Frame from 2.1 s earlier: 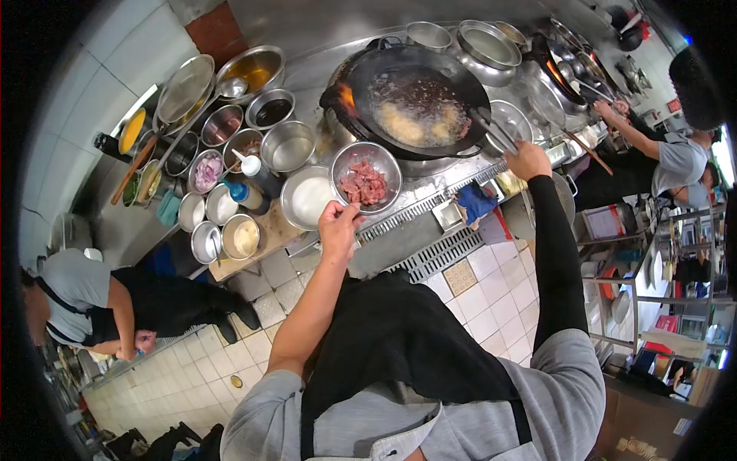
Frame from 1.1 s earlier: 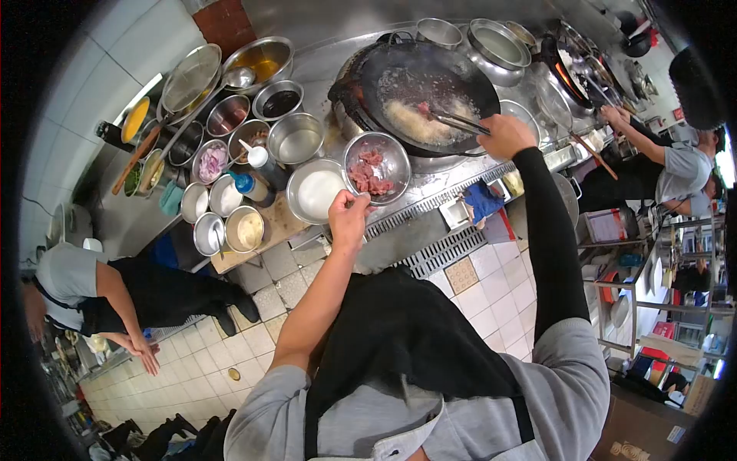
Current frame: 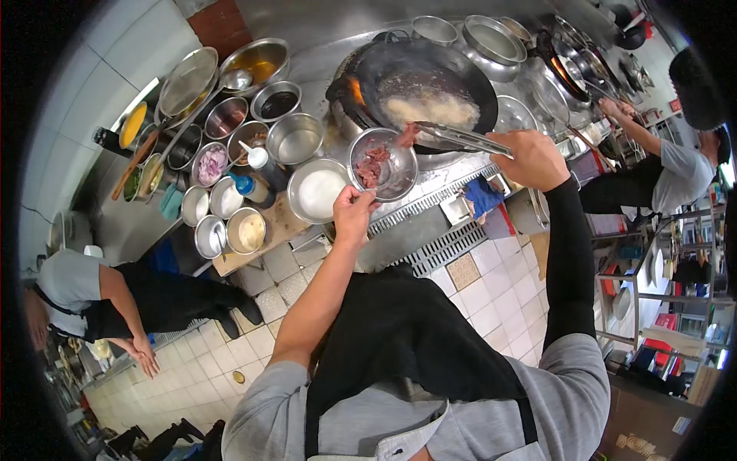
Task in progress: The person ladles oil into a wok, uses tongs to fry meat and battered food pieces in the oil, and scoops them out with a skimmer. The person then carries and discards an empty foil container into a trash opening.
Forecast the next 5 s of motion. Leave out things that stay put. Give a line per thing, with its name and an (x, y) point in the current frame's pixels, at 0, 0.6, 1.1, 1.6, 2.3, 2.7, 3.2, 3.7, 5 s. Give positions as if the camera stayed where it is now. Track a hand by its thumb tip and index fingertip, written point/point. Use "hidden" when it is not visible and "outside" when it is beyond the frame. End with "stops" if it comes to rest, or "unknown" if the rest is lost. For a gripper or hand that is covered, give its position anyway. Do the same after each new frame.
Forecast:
metal tongs: (461, 138) (451, 135) (448, 90) (427, 162) (486, 139) (462, 149) (468, 142) (500, 125) (481, 139)
meat pieces: (372, 167) (380, 152) (374, 168) (376, 158) (375, 161) (384, 163) (377, 167) (379, 170) (449, 122)
right hand: (500, 157)/(495, 138) (492, 152)/(487, 134) (465, 103)/(474, 97) (464, 173)/(457, 153) (505, 159)/(508, 148) (498, 165)/(494, 144) (499, 163)/(496, 145) (516, 146)/(523, 138) (508, 162)/(507, 147)

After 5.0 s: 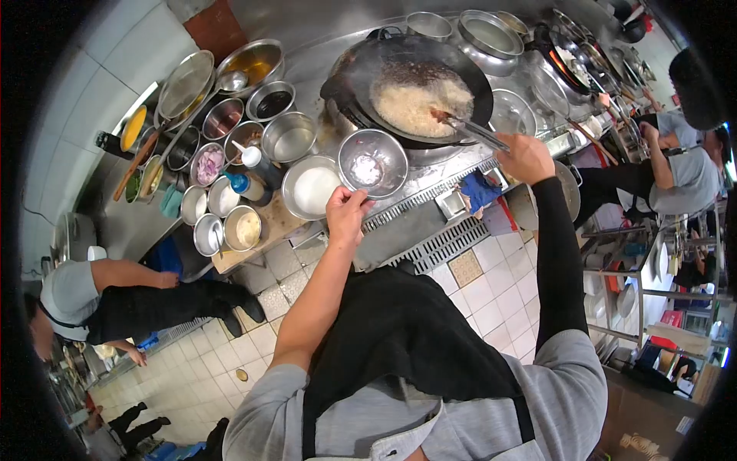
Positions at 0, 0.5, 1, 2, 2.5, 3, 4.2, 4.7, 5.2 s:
small steel bowl: (372, 164) (349, 160) (323, 166) (482, 348) (491, 432) outside outside stops
metal tongs: (474, 131) (493, 111) (382, 199) stops
white towel: hidden hidden hidden (497, 271) (497, 271) (490, 228) (485, 255) (453, 234) (453, 234)
left hand: (363, 189)/(355, 196) (339, 191)/(333, 200) (306, 203)/(299, 212) (460, 354)/(453, 353) (503, 409)/(500, 398) (467, 229)/(461, 228) (494, 306)/(497, 307) (397, 339)/(388, 338) (333, 333)/(333, 330)
right hand: (500, 154)/(499, 139) (506, 141)/(515, 126) (381, 223)/(405, 199) (480, 385)/(478, 377) (478, 455)/(479, 452) (502, 459)/(502, 454) (494, 313)/(492, 313) (430, 393)/(431, 391) (385, 417)/(384, 418)

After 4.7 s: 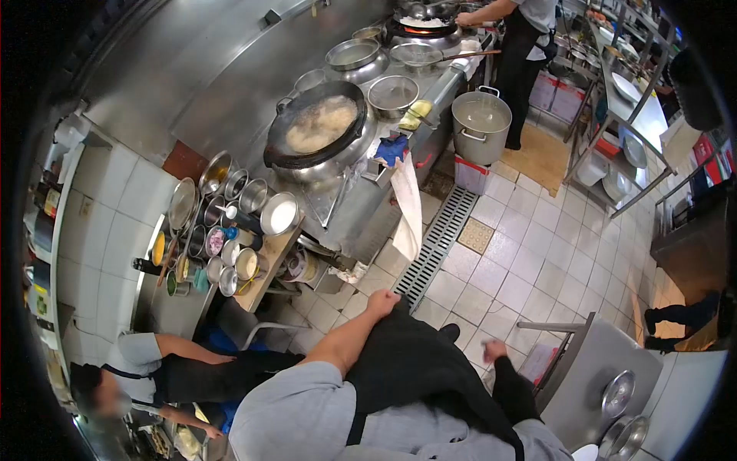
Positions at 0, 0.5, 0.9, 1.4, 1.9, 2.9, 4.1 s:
left hand: (398, 297)/(392, 302) (352, 325)/(352, 324) (321, 352)/(322, 354) (323, 342)/(324, 343) (314, 346)/(311, 355) (318, 350)/(318, 352) (326, 345)/(327, 341)
right hand: (485, 351)/(486, 348) (453, 399)/(455, 402) (416, 406)/(416, 410) (409, 409)/(411, 410) (408, 412)/(413, 412) (410, 418)/(406, 423) (421, 418)/(418, 421)

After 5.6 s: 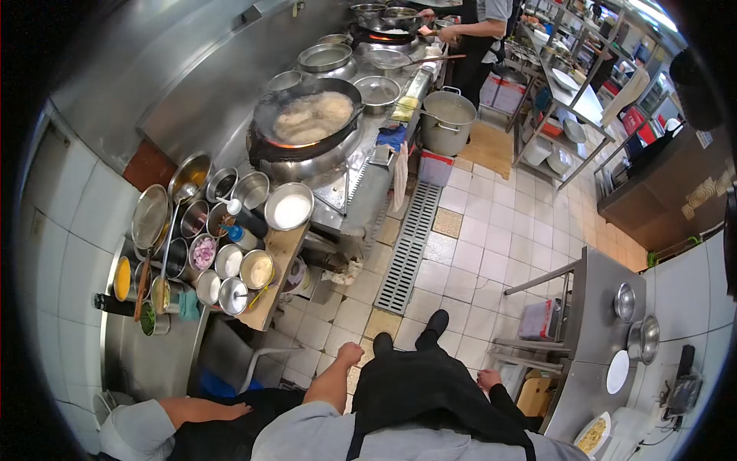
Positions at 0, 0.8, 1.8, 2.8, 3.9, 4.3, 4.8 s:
wire mesh skimmer with metal handle: (377, 91) (377, 91) (377, 91) (335, 71) (305, 74) (329, 99) (317, 89)
white towel: (400, 176) (400, 176) (399, 173) (415, 173) (412, 182) stops
left hand: (362, 352)/(360, 353) (396, 286)/(394, 286) (400, 169)/(400, 176) (436, 178)/(432, 187) (443, 200)/(439, 207) (442, 203)/(439, 213) (443, 203)/(439, 213)
right hand: (478, 373)/(476, 374) (505, 320)/(503, 322) (501, 180)/(500, 184) (432, 53)/(428, 56) (385, 49)/(385, 51) (393, 80)/(396, 81) (390, 76)/(392, 77)

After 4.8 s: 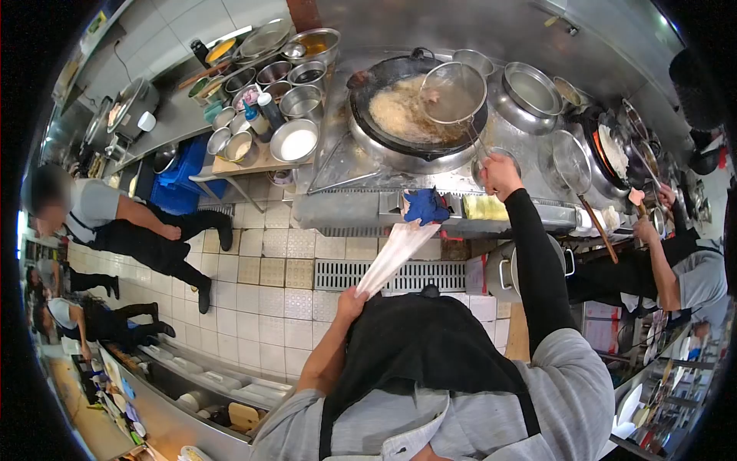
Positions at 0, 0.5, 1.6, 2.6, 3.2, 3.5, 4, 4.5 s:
wire mesh skimmer with metal handle: (453, 93) (460, 91) (436, 97) (471, 78) (438, 119) (413, 105) (436, 101) (443, 119)
right hand: (484, 160)/(485, 163) (492, 155)/(493, 159) (479, 155)/(482, 160) (515, 138)/(516, 143) (497, 158)/(491, 158) (448, 147)/(453, 151) (467, 150)/(469, 143) (486, 170)/(484, 161)

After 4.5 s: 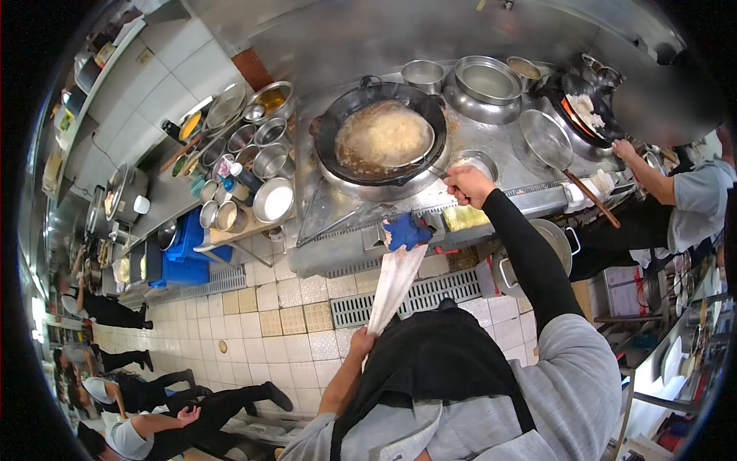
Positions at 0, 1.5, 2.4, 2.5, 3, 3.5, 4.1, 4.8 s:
wire mesh skimmer with metal handle: (403, 141) (392, 120) (384, 142) (388, 141) (474, 120) (475, 163) stops
white towel: (395, 282) (393, 285) (395, 283) (395, 283) (395, 284) (401, 279) (396, 289) (438, 269)
meat pieces: hidden (390, 117) (378, 143) (381, 142) (467, 117) (468, 159) stops
left hand: (375, 335)/(371, 333) (373, 333)/(367, 330) (373, 331)/(373, 329) (374, 330)/(374, 329) (378, 332)/(375, 330) (393, 322)/(388, 322) (389, 339)/(385, 334) (443, 290)/(435, 292)
right hand: (447, 182)/(446, 173) (423, 161)/(425, 159) (455, 200)/(450, 190) (457, 203)/(453, 192) (504, 214)/(503, 203) (480, 255)/(473, 252) (457, 261)/(456, 249) (469, 263)/(454, 275)

